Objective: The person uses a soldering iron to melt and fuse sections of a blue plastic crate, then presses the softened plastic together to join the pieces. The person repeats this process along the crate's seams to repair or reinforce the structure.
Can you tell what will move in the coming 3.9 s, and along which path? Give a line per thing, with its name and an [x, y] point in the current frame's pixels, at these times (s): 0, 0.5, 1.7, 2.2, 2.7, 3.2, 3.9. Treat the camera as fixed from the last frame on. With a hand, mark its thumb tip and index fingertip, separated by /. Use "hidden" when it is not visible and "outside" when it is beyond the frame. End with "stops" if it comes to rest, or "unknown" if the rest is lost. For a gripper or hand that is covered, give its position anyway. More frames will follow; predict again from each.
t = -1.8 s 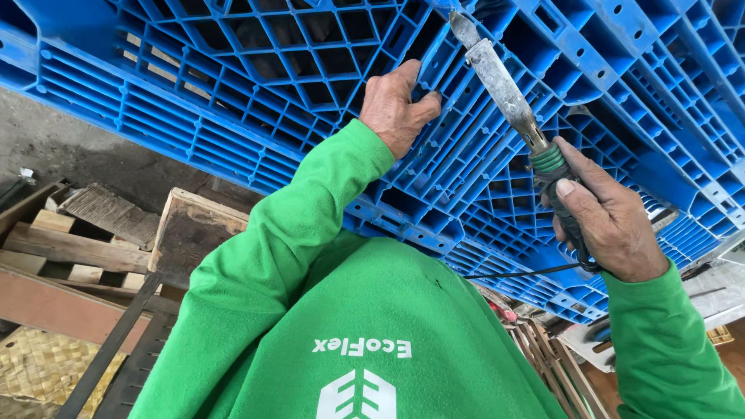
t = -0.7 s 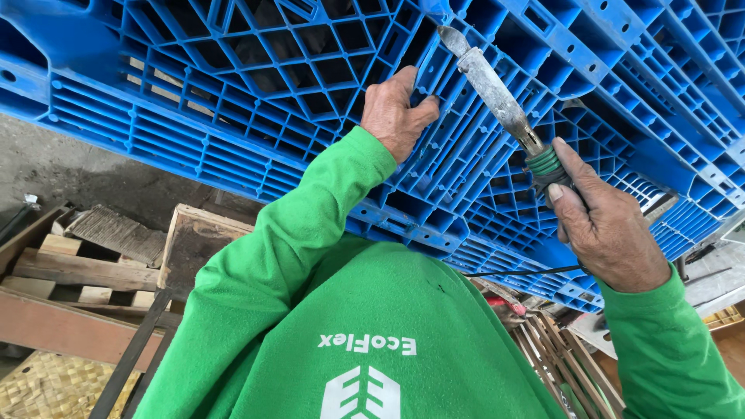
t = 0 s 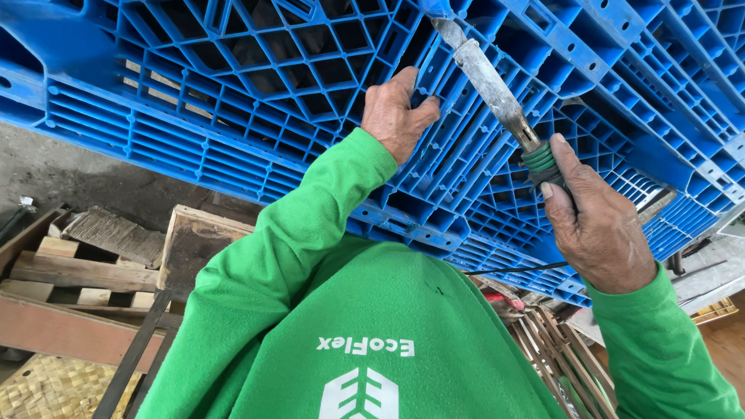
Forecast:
soldering iron with green handle: [523, 132] [528, 128] [529, 139] [542, 130] [543, 123] [558, 113] [551, 121]
left hand: [437, 99]/[409, 108] [436, 100]/[415, 107] [435, 101]/[414, 109] [441, 102]/[424, 104] [442, 103]/[427, 103] [443, 105]/[431, 92] [441, 106]/[426, 107]
right hand: [545, 191]/[558, 137] [555, 191]/[558, 139] [555, 201]/[563, 145] [567, 203]/[583, 145] [597, 199]/[564, 150] [628, 184]/[582, 139] [589, 210]/[570, 141]

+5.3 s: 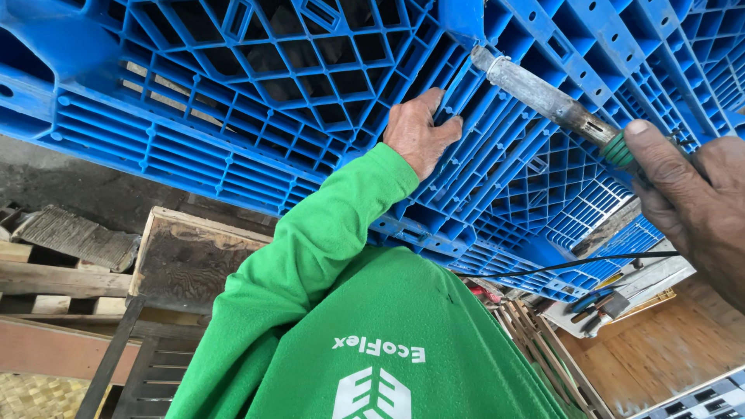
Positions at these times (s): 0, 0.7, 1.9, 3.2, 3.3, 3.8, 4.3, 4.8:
soldering iron with green handle: [592, 128] [601, 126] [568, 113] [549, 96] [562, 104] [453, 166] [385, 86] [438, 45]
left hand: [461, 120]/[447, 123] [461, 123]/[449, 123] [457, 116]/[444, 117] [445, 95]/[435, 96] [443, 94]/[434, 90] [428, 239]/[427, 219] [336, 150]/[325, 128] [393, 68]/[368, 56]
right hand: [639, 197]/[625, 136] [645, 192]/[636, 137] [617, 175]/[613, 115] [604, 157]/[601, 108] [584, 161]/[600, 111] [408, 238]/[439, 215] [337, 201]/[389, 174] [483, 182]/[503, 172]

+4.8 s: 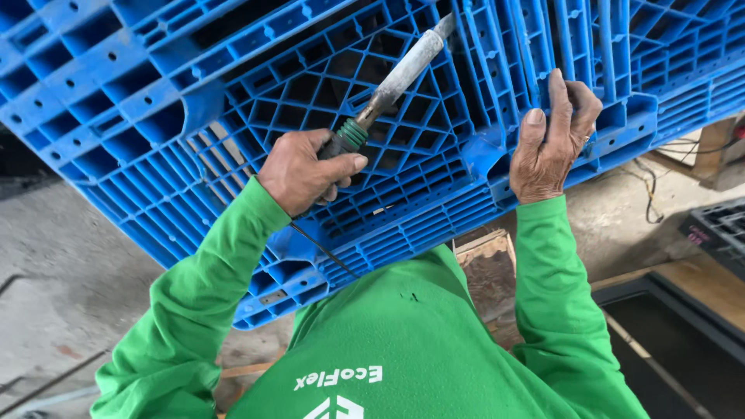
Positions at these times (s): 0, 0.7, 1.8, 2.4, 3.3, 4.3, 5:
soldering iron with green handle: [372, 111] [374, 61] [371, 59] [370, 60] [378, 61] [440, 138] [628, 210]
left hand: [363, 160]/[350, 166] [353, 114]/[339, 114] [349, 113]/[336, 108] [348, 114]/[334, 114] [356, 111]/[342, 110] [438, 196]/[426, 194] [597, 265]/[589, 226]
right hand: [536, 111]/[556, 73] [553, 108]/[554, 69] [563, 108]/[555, 68] [563, 106]/[555, 69] [562, 104]/[551, 69] [681, 120]/[646, 97] [596, 248]/[553, 223]

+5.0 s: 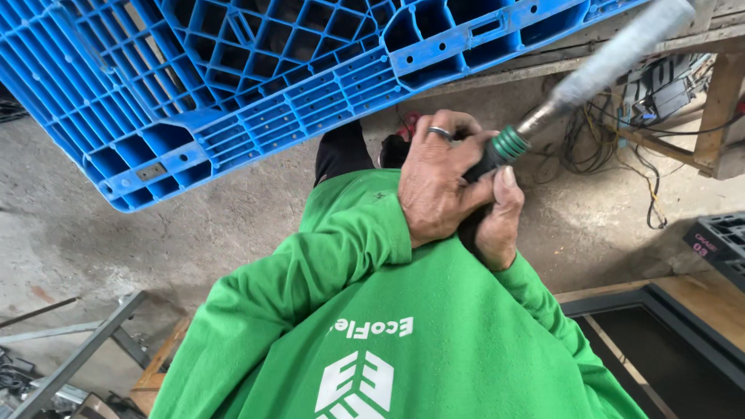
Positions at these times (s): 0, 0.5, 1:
soldering iron with green handle: [538, 119] [598, 112] [517, 105]
left hand: [500, 181]/[494, 137] [409, 117]/[384, 52] [328, 79]/[315, 31]
right hand: [507, 168]/[470, 145] [530, 162]/[535, 144] [481, 162]/[484, 148]

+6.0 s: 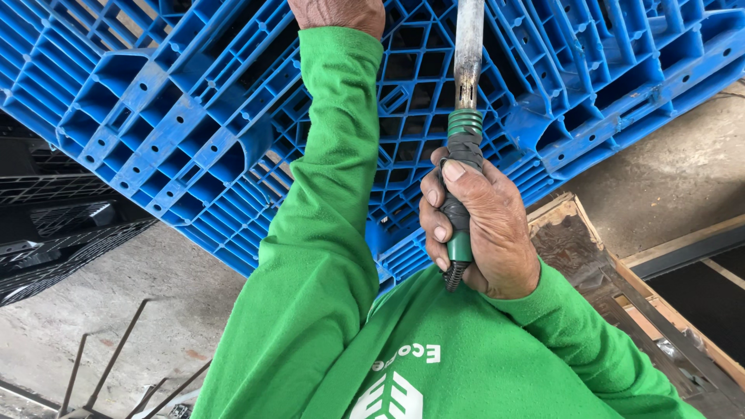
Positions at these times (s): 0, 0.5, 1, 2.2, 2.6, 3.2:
soldering iron with green handle: [467, 91] [448, 108] [445, 91] [560, 117] [649, 140] [604, 113]
right hand: [457, 166]/[433, 158] [438, 177]/[428, 169] [443, 161]/[425, 159] [531, 215]/[530, 181] [656, 216]/[656, 201] [671, 173]/[663, 131]

